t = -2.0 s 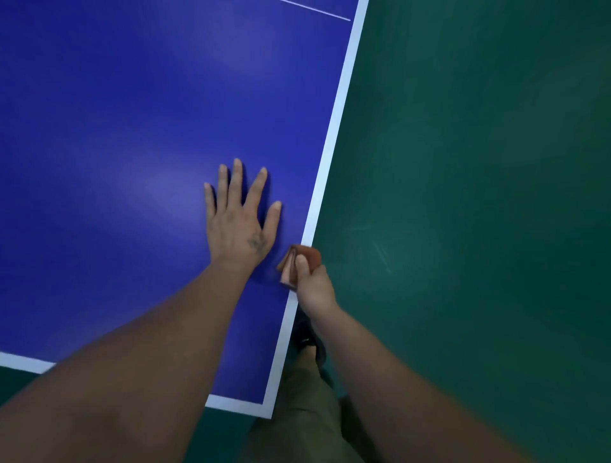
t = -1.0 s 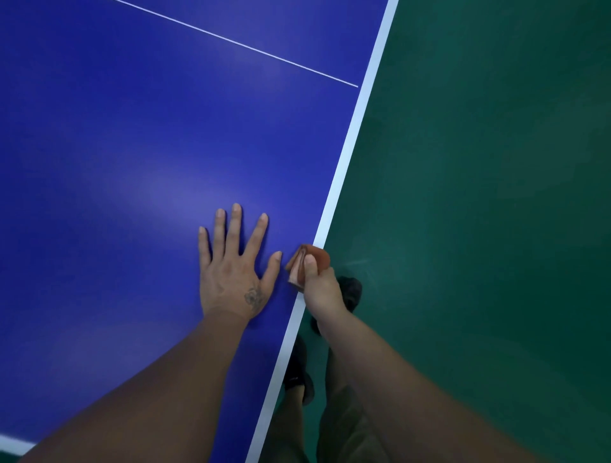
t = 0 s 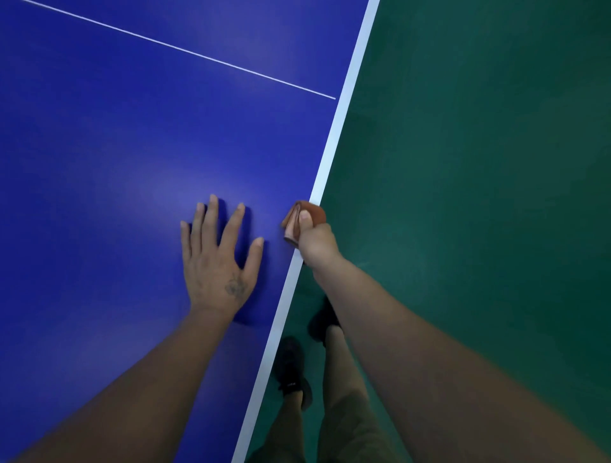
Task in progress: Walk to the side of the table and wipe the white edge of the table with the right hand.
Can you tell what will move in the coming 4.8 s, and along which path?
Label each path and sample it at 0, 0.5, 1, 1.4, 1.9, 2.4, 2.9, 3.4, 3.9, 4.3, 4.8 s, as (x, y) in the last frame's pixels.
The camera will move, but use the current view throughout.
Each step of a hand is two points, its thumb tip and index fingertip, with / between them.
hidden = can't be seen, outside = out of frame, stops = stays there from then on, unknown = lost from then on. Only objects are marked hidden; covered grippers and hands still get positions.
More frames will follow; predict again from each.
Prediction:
folded brown rag: (303, 219) (315, 190) (330, 132) (329, 143) (337, 107) (330, 142) (352, 57) (338, 107) (366, 9) (359, 43) outside
left hand: (255, 236)/(234, 204) (294, 109)/(276, 74) (303, 91)/(281, 60) (302, 92)/(282, 62) (301, 92)/(281, 61) (302, 92)/(281, 61) (300, 92)/(280, 61) (301, 82)/(277, 60) outside outside outside
right hand: (304, 211)/(301, 228) (316, 181)/(312, 202) (332, 120)/(326, 145) (330, 133)/(325, 154) (338, 91)/(337, 117) (329, 128)/(332, 152) (355, 41)/(348, 70) (342, 94)/(345, 120) outside/(357, 26) (359, 27)/(361, 57) outside

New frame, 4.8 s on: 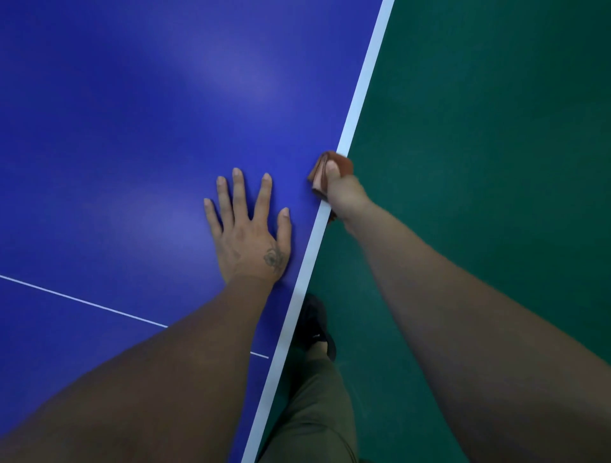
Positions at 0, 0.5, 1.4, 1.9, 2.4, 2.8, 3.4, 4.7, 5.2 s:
folded brown rag: (330, 170) (313, 245) (322, 202) (353, 92) (339, 146) (369, 44) (362, 63) outside (376, 9)
left hand: (279, 208)/(258, 174) (281, 210)/(258, 174) (280, 209)/(257, 175) (315, 99)/(296, 66) (336, 33)/(311, 1) (332, 39)/(309, 7) (332, 40)/(309, 6) (330, 38)/(309, 4) (328, 34)/(307, 4)
right hand: (330, 161)/(322, 179) (307, 236)/(316, 250) (322, 193)/(331, 213) (356, 78)/(352, 106) (340, 130)/(346, 156) (371, 27)/(370, 63) (364, 46)/(369, 79) outside/(383, 13) outside/(375, 26)

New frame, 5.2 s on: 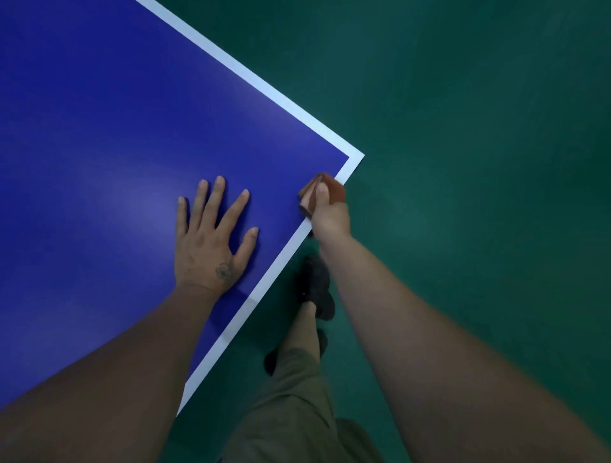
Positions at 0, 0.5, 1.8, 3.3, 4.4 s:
folded brown rag: (321, 192) (360, 144) (298, 124) (270, 105) (208, 65)
left hand: (248, 224)/(236, 189) (259, 136)/(219, 116) (248, 122)/(202, 114) (190, 78)/(148, 83) (192, 82)/(149, 83)
right hand: (321, 184)/(320, 200) (358, 138)/(361, 141) (287, 115)/(298, 125) (259, 95)/(275, 109) (196, 49)/(222, 70)

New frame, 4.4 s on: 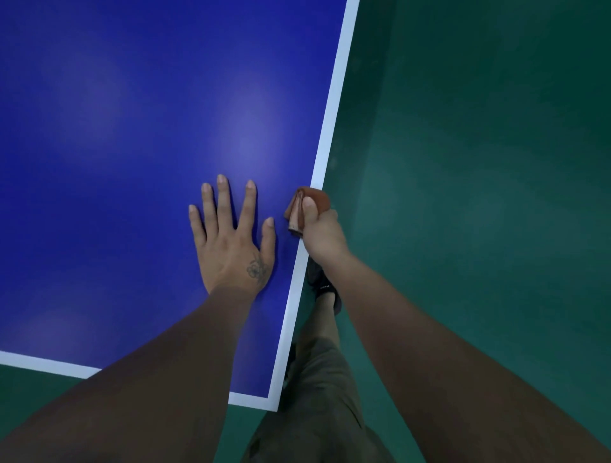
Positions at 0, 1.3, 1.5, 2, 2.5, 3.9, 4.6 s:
folded brown rag: (306, 206) (332, 79) (328, 119) (331, 91) (339, 45) outside outside
left hand: (265, 218)/(242, 181) (306, 54)/(283, 23) (304, 54)/(286, 21) (297, 55)/(283, 22) (296, 57)/(284, 24) outside outside
right hand: (309, 196)/(314, 215) (331, 61)/(331, 90) (325, 104)/(329, 130) (332, 72)/(337, 104) (340, 27)/(338, 62) outside outside/(357, 3)

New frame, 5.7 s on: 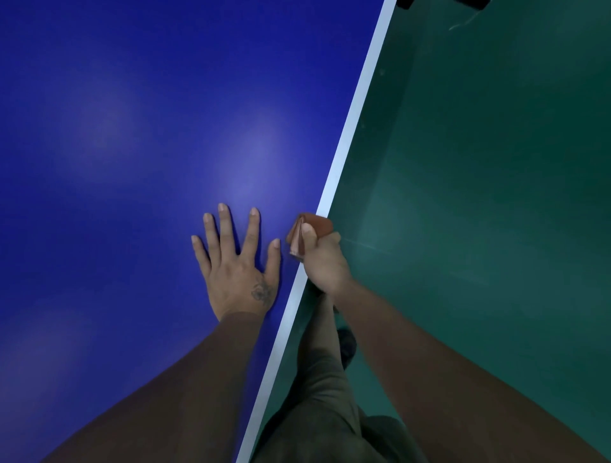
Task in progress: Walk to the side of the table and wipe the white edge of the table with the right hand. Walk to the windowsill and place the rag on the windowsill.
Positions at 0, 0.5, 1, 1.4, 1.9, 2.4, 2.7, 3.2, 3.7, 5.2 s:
folded brown rag: (308, 232) (323, 186) (320, 187) (345, 133) (339, 146) (376, 30) (357, 95) (376, 22) outside (442, 48)
left hand: (269, 240)/(245, 210) (269, 240)/(245, 209) (270, 198)/(251, 186) (325, 100)/(307, 69) (339, 67)/(317, 29) (333, 65)/(315, 31) (335, 62)/(316, 30) (333, 64)/(315, 30) (332, 67)/(316, 34) (454, 37)/(445, 17)
right hand: (305, 222)/(319, 236) (320, 181)/(327, 198) (321, 174)/(332, 197) (341, 122)/(339, 142) (341, 128)/(344, 157) (380, 10)/(376, 48) (352, 80)/(359, 106) (378, 1)/(379, 40) outside/(390, 14) (469, 52)/outside

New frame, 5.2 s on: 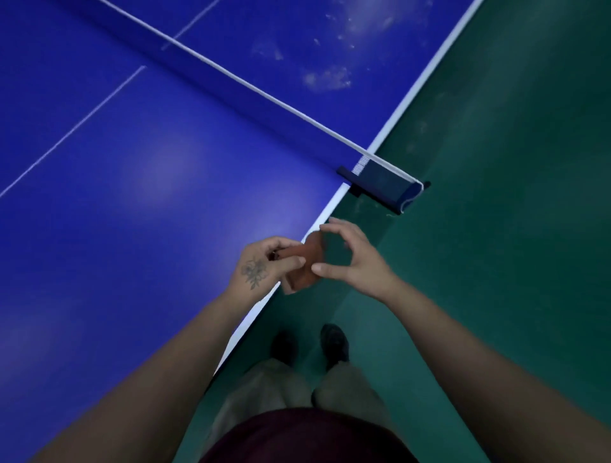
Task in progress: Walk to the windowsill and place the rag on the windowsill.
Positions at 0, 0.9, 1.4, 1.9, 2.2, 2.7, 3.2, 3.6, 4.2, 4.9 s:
folded brown rag: (302, 263) outside outside outside outside hidden hidden hidden hidden hidden
left hand: (305, 262)/(303, 251) outside outside outside unknown
right hand: (314, 270)/(319, 231) outside outside outside outside outside unknown

